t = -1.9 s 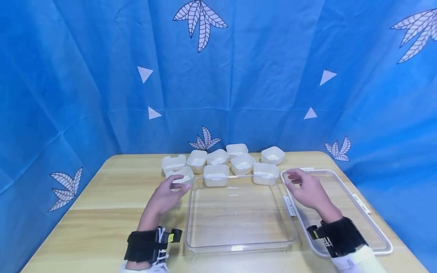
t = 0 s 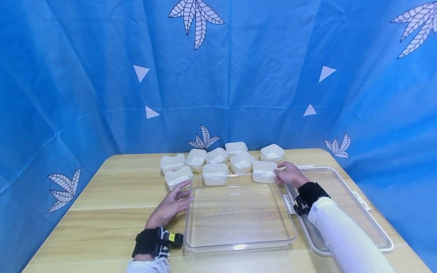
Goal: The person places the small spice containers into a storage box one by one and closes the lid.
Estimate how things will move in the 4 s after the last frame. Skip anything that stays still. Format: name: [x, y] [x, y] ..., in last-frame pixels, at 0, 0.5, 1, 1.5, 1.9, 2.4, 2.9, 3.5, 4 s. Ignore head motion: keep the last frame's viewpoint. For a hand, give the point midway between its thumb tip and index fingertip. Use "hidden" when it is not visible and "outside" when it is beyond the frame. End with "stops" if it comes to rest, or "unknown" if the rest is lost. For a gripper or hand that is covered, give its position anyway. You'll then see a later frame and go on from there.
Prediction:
small white square container: [264, 172] [264, 172] [265, 172] [266, 169] [266, 168] [267, 164] [267, 163] stops
right hand: [272, 169] [272, 171] [273, 170] [274, 168] [274, 167] [274, 164] [275, 162] stops

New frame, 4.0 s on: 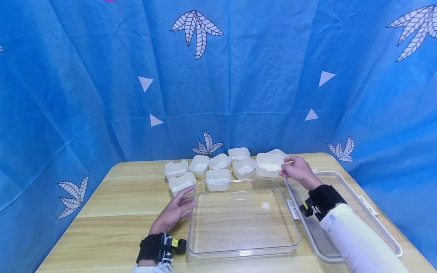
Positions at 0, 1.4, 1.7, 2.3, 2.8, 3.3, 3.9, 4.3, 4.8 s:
small white square container: [270, 165] [265, 173] [264, 176] [263, 179] [263, 182] [263, 184] [264, 186] stops
right hand: [278, 164] [275, 172] [274, 174] [274, 177] [273, 180] [273, 182] [273, 183] [274, 183] [272, 186]

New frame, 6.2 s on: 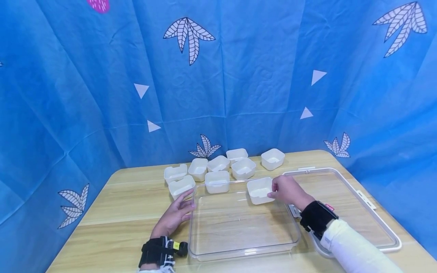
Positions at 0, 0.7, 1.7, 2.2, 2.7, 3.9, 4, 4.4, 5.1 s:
right hand: [267, 195] [267, 197] [267, 196] [265, 190] [269, 176] [274, 161] [276, 160] [278, 158] [281, 156]

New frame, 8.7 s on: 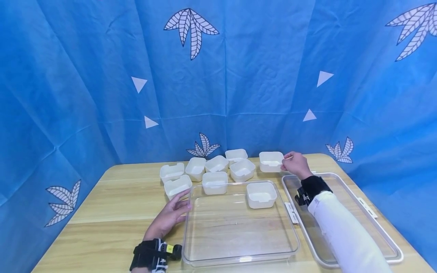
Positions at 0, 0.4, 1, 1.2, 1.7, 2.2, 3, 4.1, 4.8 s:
small white square container: [271, 162] [271, 162] [270, 162] [270, 163] [269, 165] [268, 168] [268, 173] [263, 185] [264, 189]
right hand: [280, 160] [280, 160] [279, 160] [279, 160] [279, 162] [279, 166] [279, 171] [274, 180] [271, 184]

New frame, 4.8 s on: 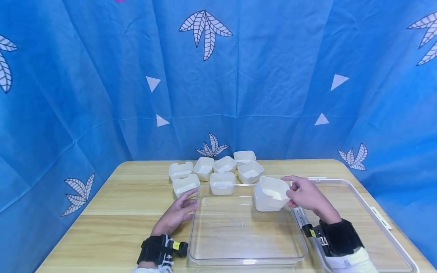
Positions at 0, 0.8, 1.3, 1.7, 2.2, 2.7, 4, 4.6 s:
small white square container: [272, 192] [272, 196] [272, 197] [272, 200] [273, 205] [273, 209] [273, 215] [273, 216]
right hand: [280, 187] [279, 190] [280, 190] [279, 192] [278, 196] [278, 200] [279, 205] [280, 206]

